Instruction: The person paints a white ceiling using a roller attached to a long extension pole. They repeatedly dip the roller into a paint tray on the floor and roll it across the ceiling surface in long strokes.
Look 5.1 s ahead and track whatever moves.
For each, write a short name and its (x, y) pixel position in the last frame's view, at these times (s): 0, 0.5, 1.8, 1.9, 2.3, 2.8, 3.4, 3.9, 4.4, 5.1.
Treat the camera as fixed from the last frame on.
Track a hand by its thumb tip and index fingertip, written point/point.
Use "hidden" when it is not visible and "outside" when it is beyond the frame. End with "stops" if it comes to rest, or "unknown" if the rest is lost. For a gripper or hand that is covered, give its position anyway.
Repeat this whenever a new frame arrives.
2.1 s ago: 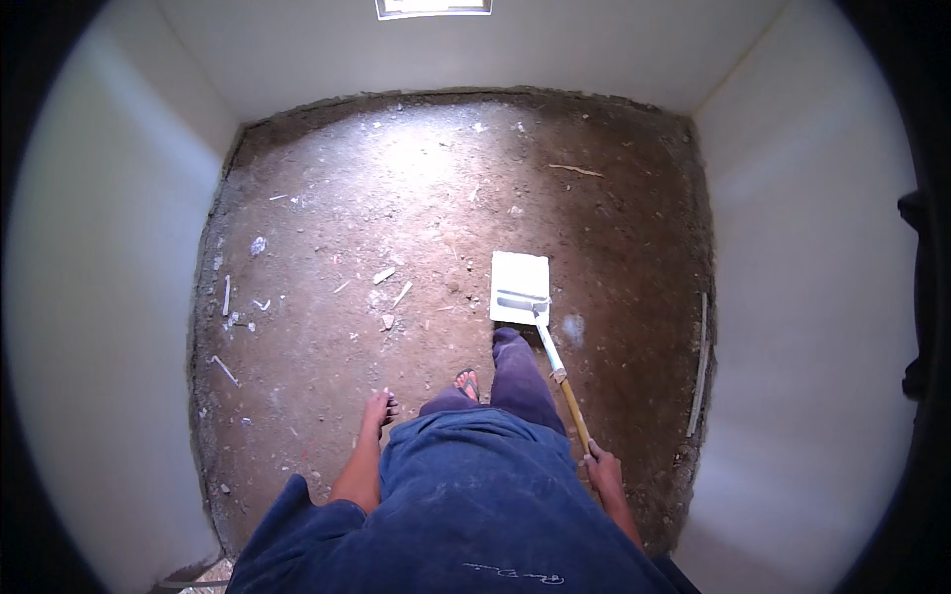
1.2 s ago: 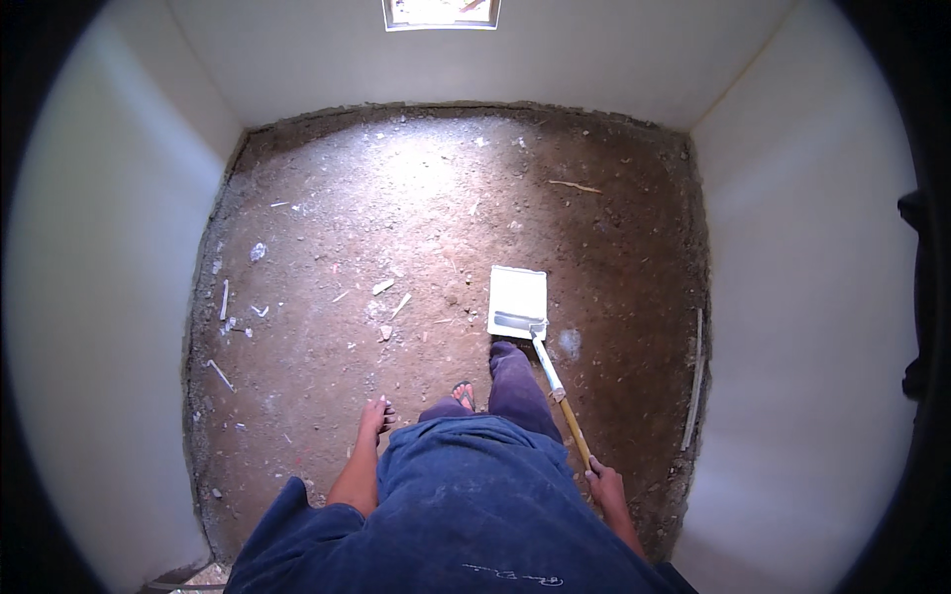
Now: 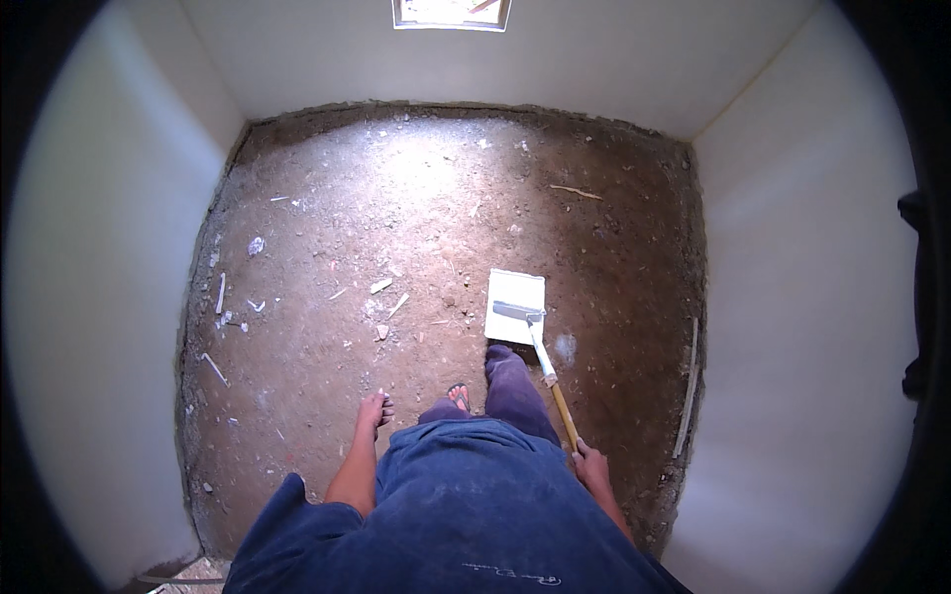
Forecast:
paint roller on long wooden pole: (568, 420) (568, 431) (570, 429) (572, 434) (570, 435) (575, 426) (439, 252) (285, 189) hidden (244, 25)
left hand: (380, 389)/(388, 398) (381, 390)/(389, 400) (381, 394)/(388, 403) (380, 394)/(388, 402) (382, 395)/(389, 403) (400, 388)/(401, 403) (472, 309)/(483, 321) (240, 205)/(308, 208) unknown
right hand: (573, 454)/(579, 437) (575, 464)/(580, 448) (576, 463)/(580, 447) (579, 470)/(584, 454) (578, 466)/(583, 453) (594, 456)/(598, 454) (597, 321)/(599, 318) (465, 308)/(466, 300) (312, 295)/(314, 291) (112, 121)/(125, 128)

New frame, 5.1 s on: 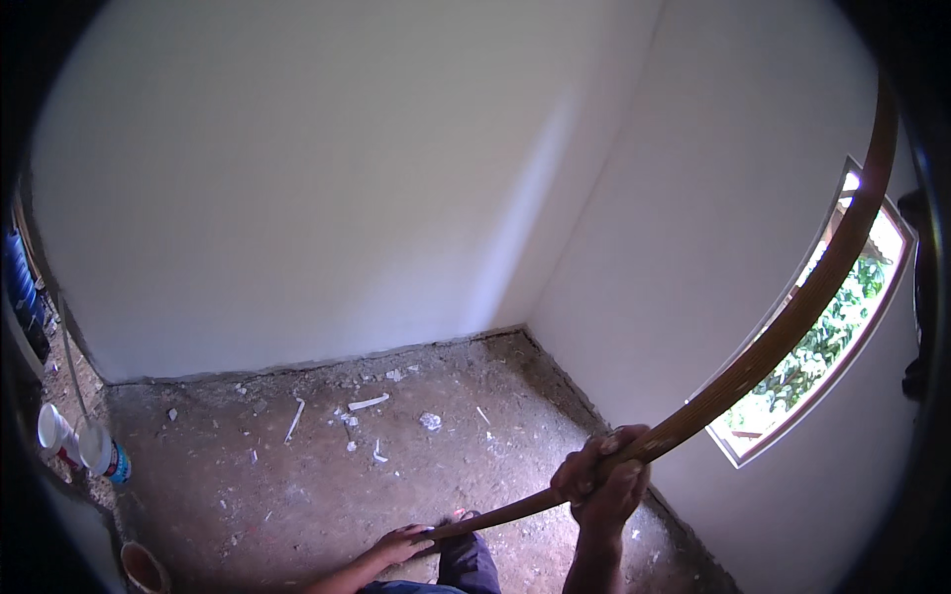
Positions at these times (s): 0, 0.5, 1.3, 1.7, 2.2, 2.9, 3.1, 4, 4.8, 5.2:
paint roller on long wooden pole: (698, 411) (727, 174) (716, 109) (700, 88) (709, 77) (703, 81) stops
left hand: (434, 545)/(430, 533) (503, 410)/(494, 409) (572, 305)/(565, 309) (627, 195)/(623, 191) (649, 151)/(643, 152) (659, 141)/(654, 143) (661, 144)/(656, 146) (661, 150)/(656, 155) stops
right hand: (636, 463)/(609, 444) (705, 202)/(683, 205) (704, 132)/(706, 126) (688, 101)/(698, 95) (709, 74)/(718, 69) (710, 66)/(718, 61) (708, 65)/(716, 59) (702, 67)/(709, 60) stops

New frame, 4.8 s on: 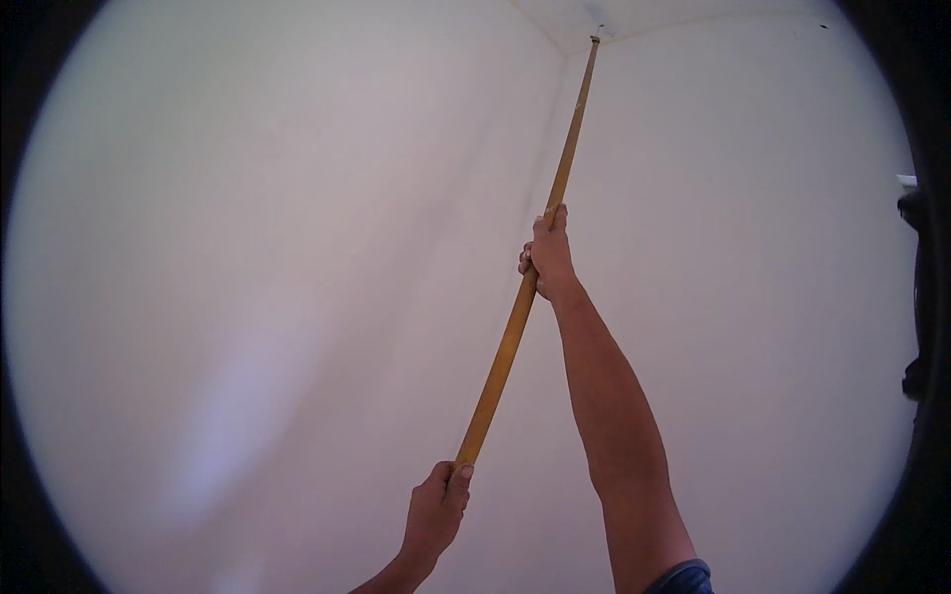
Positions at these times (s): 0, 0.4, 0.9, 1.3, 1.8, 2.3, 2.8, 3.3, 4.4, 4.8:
left hand: (468, 467)/(469, 481) (466, 471)/(470, 486) (469, 477)/(470, 495) (467, 477)/(472, 491) (473, 475)/(475, 489) (472, 473)/(474, 488) (470, 468)/(472, 482) (464, 464)/(471, 475) (466, 446)/(474, 457) (461, 452)/(473, 465)
right hand: (538, 219)/(557, 209) (534, 218)/(555, 207) (530, 219)/(552, 208) (527, 220)/(549, 206) (526, 219)/(546, 205) (528, 221)/(548, 209) (530, 218)/(552, 206) (532, 217)/(554, 204) (544, 203)/(562, 186) (541, 210)/(568, 192)

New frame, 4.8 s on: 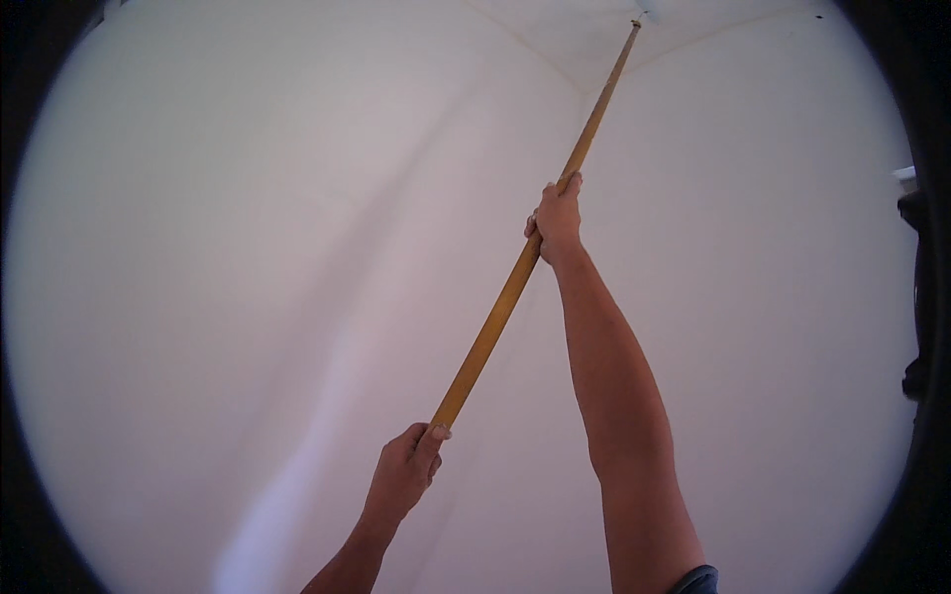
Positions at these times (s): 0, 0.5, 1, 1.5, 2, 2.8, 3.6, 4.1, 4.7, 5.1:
left hand: (441, 423)/(449, 442) (441, 434)/(447, 458) (446, 437)/(452, 461) (445, 439)/(449, 462) (440, 436)/(444, 460) (436, 419)/(444, 430) (431, 438)/(439, 450) (438, 448)/(444, 461) (447, 449)/(447, 464) (437, 443)/(443, 456)
right hand: (550, 184)/(576, 174) (542, 197)/(567, 187) (535, 195)/(558, 189) (532, 198)/(553, 190) (536, 196)/(558, 189) (556, 171)/(579, 157) (544, 192)/(572, 181) (535, 199)/(559, 190) (527, 199)/(550, 188) (526, 205)/(548, 193)

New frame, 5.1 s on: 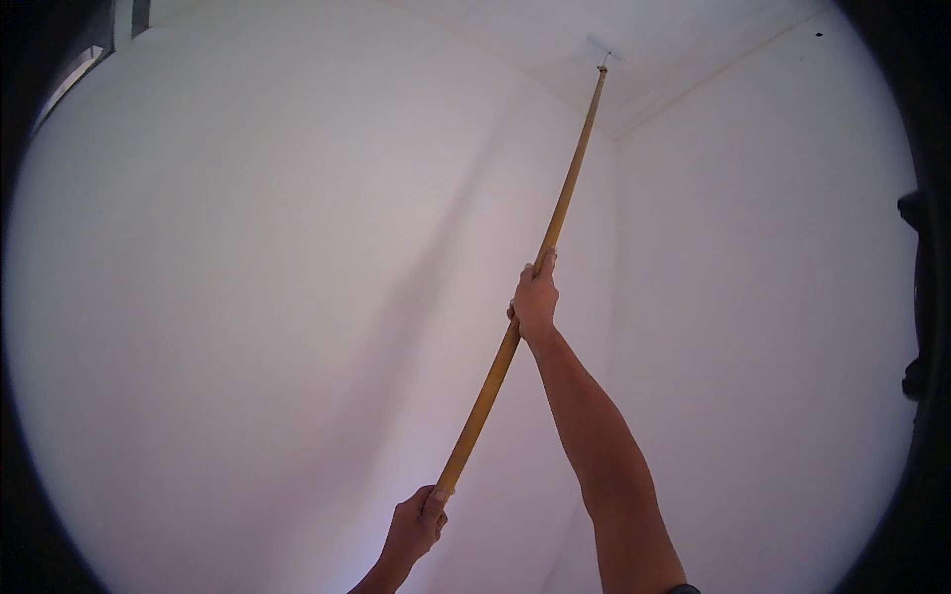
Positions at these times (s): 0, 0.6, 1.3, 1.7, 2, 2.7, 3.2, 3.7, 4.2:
paint roller on long wooden pole: (538, 270) (534, 284) (535, 276) (535, 277) (534, 280) (536, 273) (537, 276) (529, 292) (522, 293)
left hand: (441, 490)/(453, 497) (442, 475)/(456, 483) (443, 472)/(460, 485) (432, 485)/(449, 502) (430, 489)/(447, 508) (442, 495)/(449, 510) (443, 484)/(452, 497) (447, 476)/(461, 474) (435, 480)/(453, 484)
right hand: (528, 268)/(553, 249) (545, 239)/(576, 214) (541, 251)/(571, 227) (536, 263)/(564, 243) (535, 266)/(560, 248) (529, 267)/(556, 247) (536, 259)/(565, 238) (548, 237)/(568, 218) (545, 240)/(572, 218)

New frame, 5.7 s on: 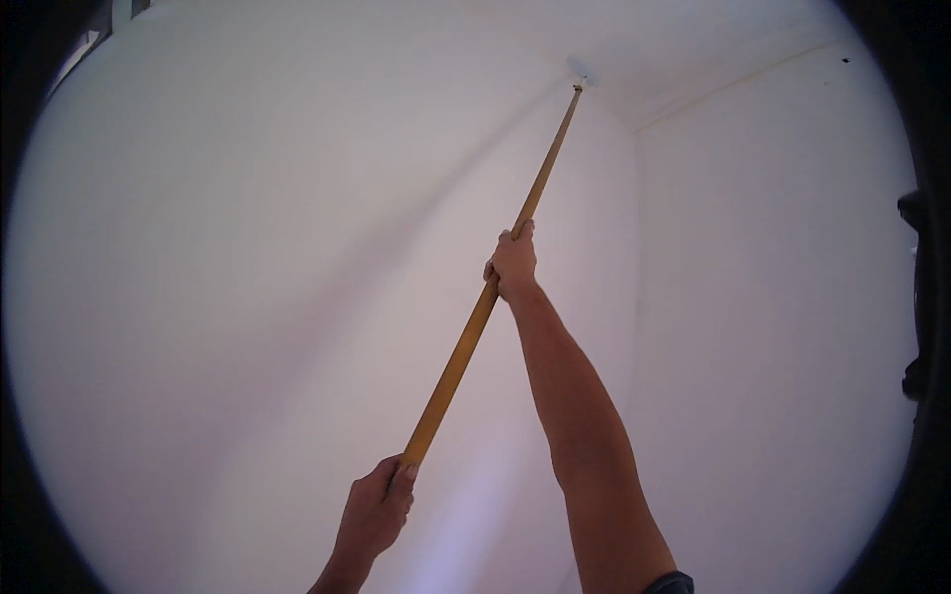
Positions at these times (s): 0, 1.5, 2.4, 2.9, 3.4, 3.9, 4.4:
left hand: (411, 465)/(417, 468) (420, 430)/(433, 424) (398, 447)/(412, 462) (403, 469)/(401, 465) (411, 455)/(409, 451) (409, 447)/(414, 440) (404, 440)/(414, 423)
right hand: (505, 233)/(529, 219) (534, 210)/(547, 199) (516, 232)/(546, 218) (508, 230)/(531, 220) (508, 234)/(530, 224) (520, 221)/(547, 205) (530, 214)/(550, 202)

